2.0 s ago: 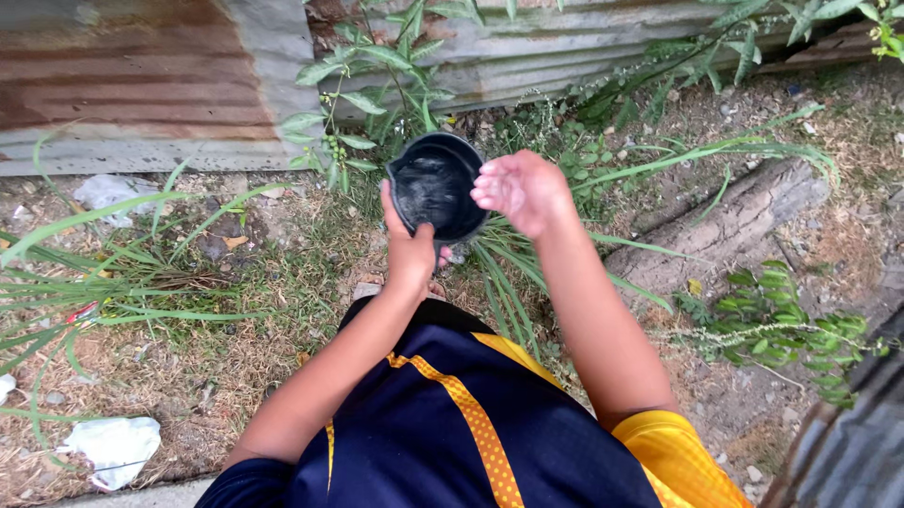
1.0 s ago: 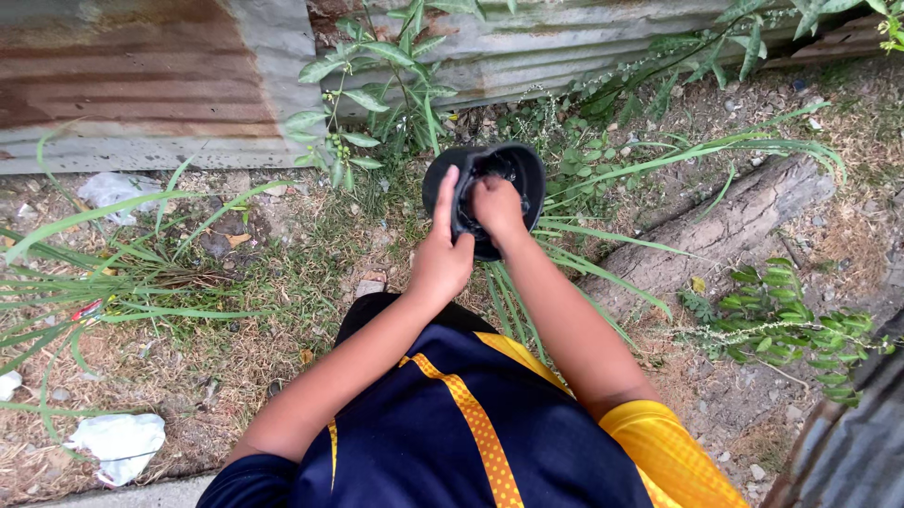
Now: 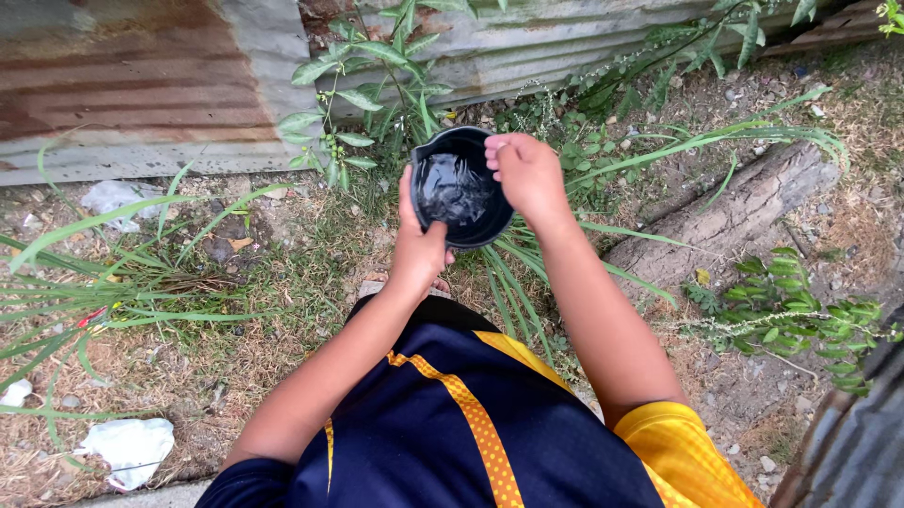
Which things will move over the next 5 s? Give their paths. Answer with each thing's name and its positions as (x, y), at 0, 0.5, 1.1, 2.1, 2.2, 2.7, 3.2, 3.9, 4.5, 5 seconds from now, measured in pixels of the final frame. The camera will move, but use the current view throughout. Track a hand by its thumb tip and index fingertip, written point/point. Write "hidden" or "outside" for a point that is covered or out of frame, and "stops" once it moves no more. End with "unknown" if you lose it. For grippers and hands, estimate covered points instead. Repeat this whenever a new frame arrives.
black plastic water dipper: (462, 188) (461, 182) (436, 179) (430, 174) (420, 171) (461, 179) (472, 186) (445, 169) (471, 174) (444, 168)
left hand: (441, 227)/(402, 168) (438, 207)/(406, 158) (418, 218)/(379, 172) (390, 176)/(379, 161) (380, 172)/(370, 158) (415, 176)/(409, 157) (426, 186)/(420, 165) (400, 172)/(391, 154) (455, 194)/(426, 159) (427, 200)/(395, 148)
right hand: (503, 146)/(487, 144) (485, 148)/(472, 151) (530, 162)/(525, 161) (516, 148)/(486, 160) (522, 160)/(500, 165) (502, 142)/(488, 144) (456, 174)/(454, 183) (523, 157)/(501, 163) (470, 174)/(459, 179) (513, 176)/(500, 184)

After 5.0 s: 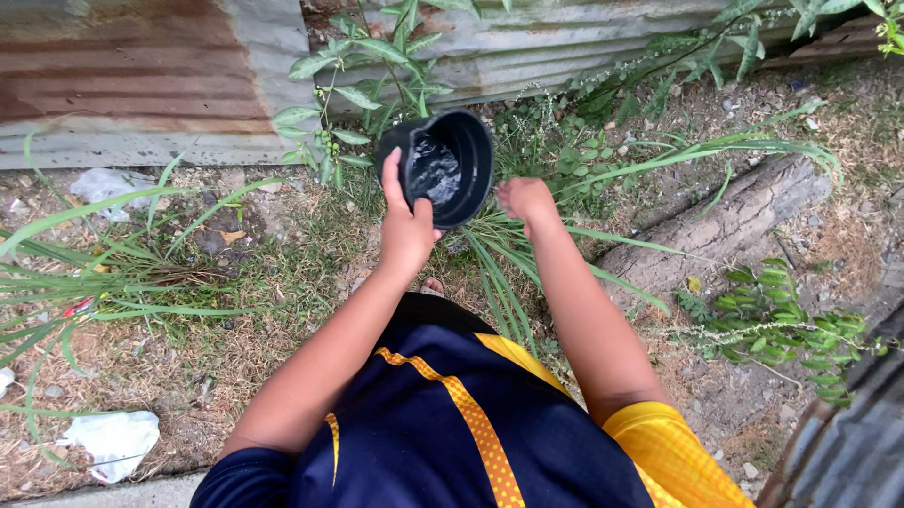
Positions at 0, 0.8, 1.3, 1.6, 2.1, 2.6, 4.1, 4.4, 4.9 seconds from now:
black plastic water dipper: (439, 169) (469, 145) (433, 138) (463, 145) (449, 123) (466, 136) (509, 140) (522, 137) (490, 132)
left hand: (421, 201)/(390, 148) (462, 194)/(442, 127) (429, 189)/(380, 117) (457, 205)/(433, 130) (448, 180)/(393, 104) (459, 190)/(427, 109) (491, 211)/(490, 134) (500, 212)/(507, 138) (478, 189)/(457, 98)
right hand: (509, 178)/(496, 186) (508, 179)/(491, 172) (509, 162)/(505, 168) (502, 187)/(488, 186) (519, 173)/(498, 167) (517, 175)/(506, 175) (518, 183)/(504, 177) (519, 181)/(506, 175) (521, 190)/(510, 187)

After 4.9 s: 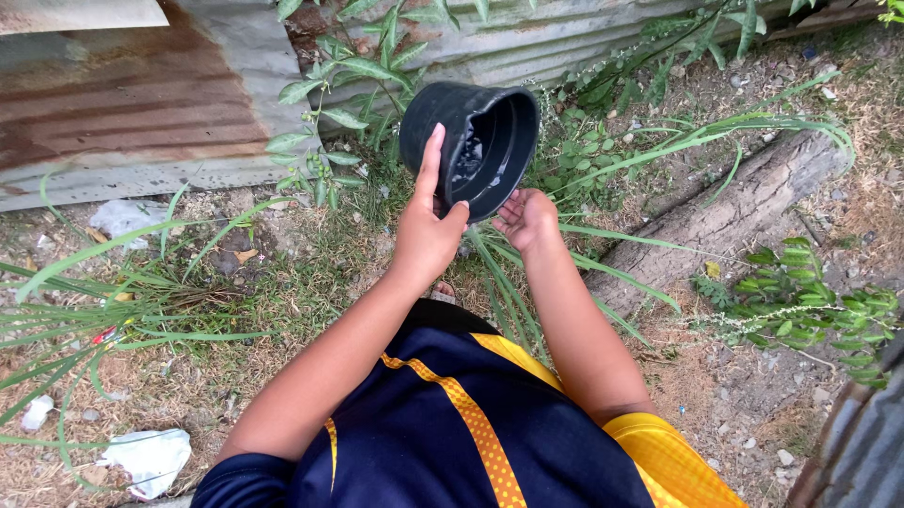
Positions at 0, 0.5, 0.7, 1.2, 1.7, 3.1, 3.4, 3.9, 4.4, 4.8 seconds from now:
black plastic water dipper: (470, 148) (502, 139) (478, 136) (444, 144) (522, 141) (208, 276) (110, 393) outside outside outside
left hand: (464, 204)/(433, 118) (487, 219)/(492, 150) (470, 200)/(452, 125) (449, 194)/(403, 114) (493, 227)/(526, 170) (235, 323)/(140, 323) (146, 436)/(60, 471) outside outside outside
right hand: (518, 195)/(507, 192) (518, 185)/(508, 184) (521, 185)/(503, 181) (527, 191)/(507, 187) (526, 149)/(500, 141) (269, 223)/(257, 203) (157, 328)/(141, 314) outside outside outside

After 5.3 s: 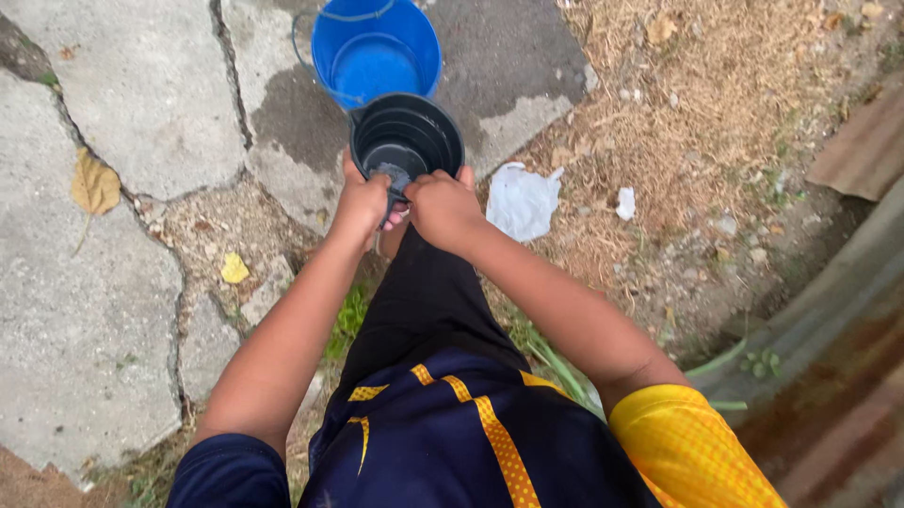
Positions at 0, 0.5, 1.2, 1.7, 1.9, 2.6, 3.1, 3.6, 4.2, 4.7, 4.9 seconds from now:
black plastic water dipper: (405, 147) (371, 56) (362, 77) (388, 86) (395, 52) (589, 194) (709, 474) outside outside outside outside
left hand: (384, 175)/(349, 140) (370, 75)/(337, 32) (371, 100)/(372, 58) (369, 90)/(369, 65) (367, 77)/(359, 42) (540, 192)/(554, 153) (706, 458)/(728, 457) outside outside outside outside
right hand: (418, 212)/(413, 206) (389, 105)/(386, 90) (394, 108)/(397, 105) (397, 89)/(395, 89) (424, 68)/(421, 65) (647, 227)/(656, 215) (728, 504)/(732, 494) outside outside outside outside

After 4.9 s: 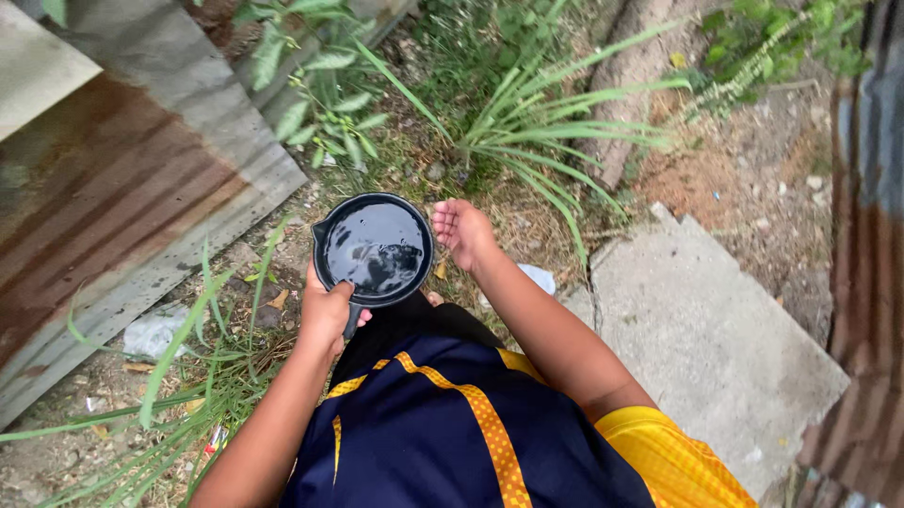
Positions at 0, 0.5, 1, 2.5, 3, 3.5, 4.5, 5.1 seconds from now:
black plastic water dipper: (373, 250) (334, 174) (255, 10) (345, 178) (380, 204) (392, 187) (408, 141) (392, 144)
left hand: (352, 285)/(332, 245) (320, 219)/(273, 176) (270, 80)/(182, 46) (366, 219)/(306, 215) (394, 246)/(339, 235) (401, 224)/(347, 221) (411, 179)/(363, 166) (399, 176)/(352, 169)
right hand: (450, 203)/(439, 209) (395, 139)/(384, 144) outside (392, 81)/(384, 93) (417, 79)/(408, 87) (375, 182)/(377, 190) (396, 138)/(401, 149) outside

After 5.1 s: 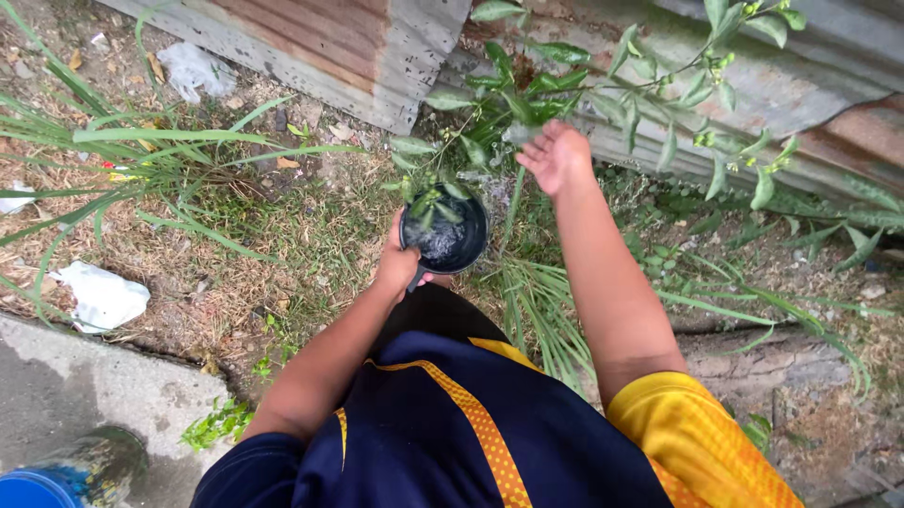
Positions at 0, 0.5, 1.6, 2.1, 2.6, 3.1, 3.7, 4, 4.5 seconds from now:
black plastic water dipper: (444, 230) (467, 235) (467, 241) (429, 227) (450, 231) (444, 224) (445, 228) (484, 244) (437, 229)
left hand: (418, 251)/(404, 206) (435, 256)/(421, 220) (433, 257)/(423, 220) (403, 248)/(388, 204) (419, 247)/(414, 212) (414, 242)/(404, 204) (415, 246)/(401, 201) (448, 257)/(441, 213) (415, 247)/(397, 205)
right hand: (552, 123)/(538, 124) (467, 224)/(459, 228) (474, 226)/(463, 230) (557, 108)/(537, 107) (466, 220)/(456, 221) (540, 133)/(527, 134) (486, 213)/(483, 198) (473, 225)/(462, 226) (553, 127)/(538, 128)

